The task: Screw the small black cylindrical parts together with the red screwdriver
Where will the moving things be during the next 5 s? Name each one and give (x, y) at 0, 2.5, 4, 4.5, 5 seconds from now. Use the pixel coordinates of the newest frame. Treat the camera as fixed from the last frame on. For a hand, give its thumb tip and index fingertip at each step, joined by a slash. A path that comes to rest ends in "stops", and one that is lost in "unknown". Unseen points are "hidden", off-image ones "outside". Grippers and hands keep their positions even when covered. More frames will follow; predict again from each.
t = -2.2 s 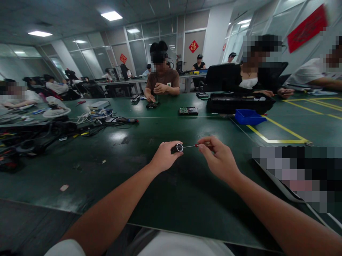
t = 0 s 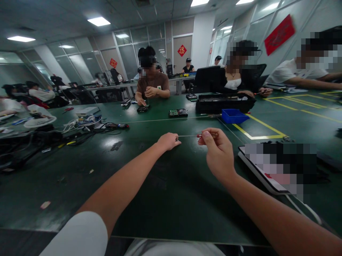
small black cylindrical part with silver rim: (177, 139) hidden hidden hidden (54, 159)
red screwdriver: (196, 136) (186, 144) stops
right hand: (205, 132)/(202, 133) (192, 138)/(190, 142) stops

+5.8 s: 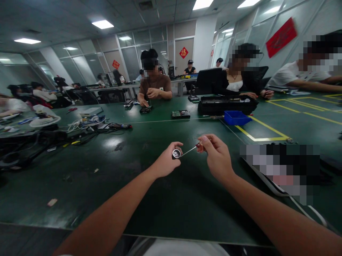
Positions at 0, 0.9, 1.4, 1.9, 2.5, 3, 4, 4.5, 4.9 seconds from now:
left hand: (178, 163)/(184, 146) (180, 156)/(181, 146) stops
right hand: (202, 137)/(197, 140) (199, 139)/(197, 141) (192, 143)/(192, 145) (193, 144)/(189, 145) (199, 136)/(195, 140) (200, 137)/(197, 140) (194, 145)/(192, 141) (200, 135)/(197, 139) (200, 136)/(197, 139)

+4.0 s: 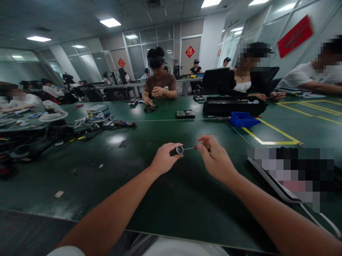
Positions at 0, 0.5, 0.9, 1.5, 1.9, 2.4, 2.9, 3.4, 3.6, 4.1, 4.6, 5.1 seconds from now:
right hand: (199, 145)/(197, 141) (206, 135)/(202, 139) (206, 136)/(202, 140) (201, 142)/(197, 147) (207, 134)/(202, 140) (204, 138)/(201, 140) (200, 140)/(199, 143) (198, 143)/(196, 150) (197, 145)/(193, 143) (196, 145)/(196, 144) (203, 137)/(201, 141) (202, 140)/(199, 142)

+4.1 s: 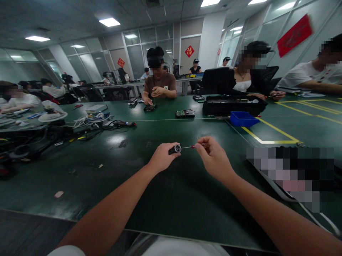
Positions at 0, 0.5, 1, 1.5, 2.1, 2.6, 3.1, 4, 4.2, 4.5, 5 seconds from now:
right hand: (195, 145)/(196, 143) (202, 137)/(200, 140) (201, 139)/(198, 141) (198, 144)/(194, 145) (205, 134)/(203, 140) (199, 138)/(198, 141) (198, 145)/(194, 146) (200, 138)/(198, 140) (204, 135)/(202, 141) (201, 137)/(199, 140) (202, 137)/(199, 141)

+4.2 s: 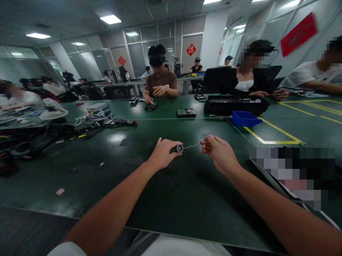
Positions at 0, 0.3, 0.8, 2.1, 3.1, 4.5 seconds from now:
small black cylindrical part with silver rim: (178, 149) (178, 149) (178, 149) (178, 147) (175, 147) (187, 158)
left hand: (180, 153)/(183, 145) (181, 154)/(184, 146) (182, 154)/(184, 146) (182, 151)/(182, 144) (175, 149)/(179, 143) (191, 162)/(190, 157)

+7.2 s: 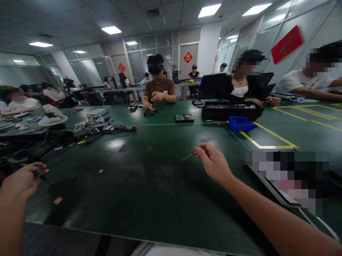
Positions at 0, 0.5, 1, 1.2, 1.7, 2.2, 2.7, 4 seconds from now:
small black cylindrical part with silver rim: (38, 174) (37, 173) (37, 173) (37, 173) (38, 172) (61, 156) (151, 138) (174, 155)
left hand: (45, 171)/(42, 165) (43, 171)/(41, 165) (40, 172)/(37, 165) (41, 171)/(39, 165) (43, 172)/(38, 164) (63, 155)/(62, 149) (157, 143)/(155, 134) (177, 161)/(179, 151)

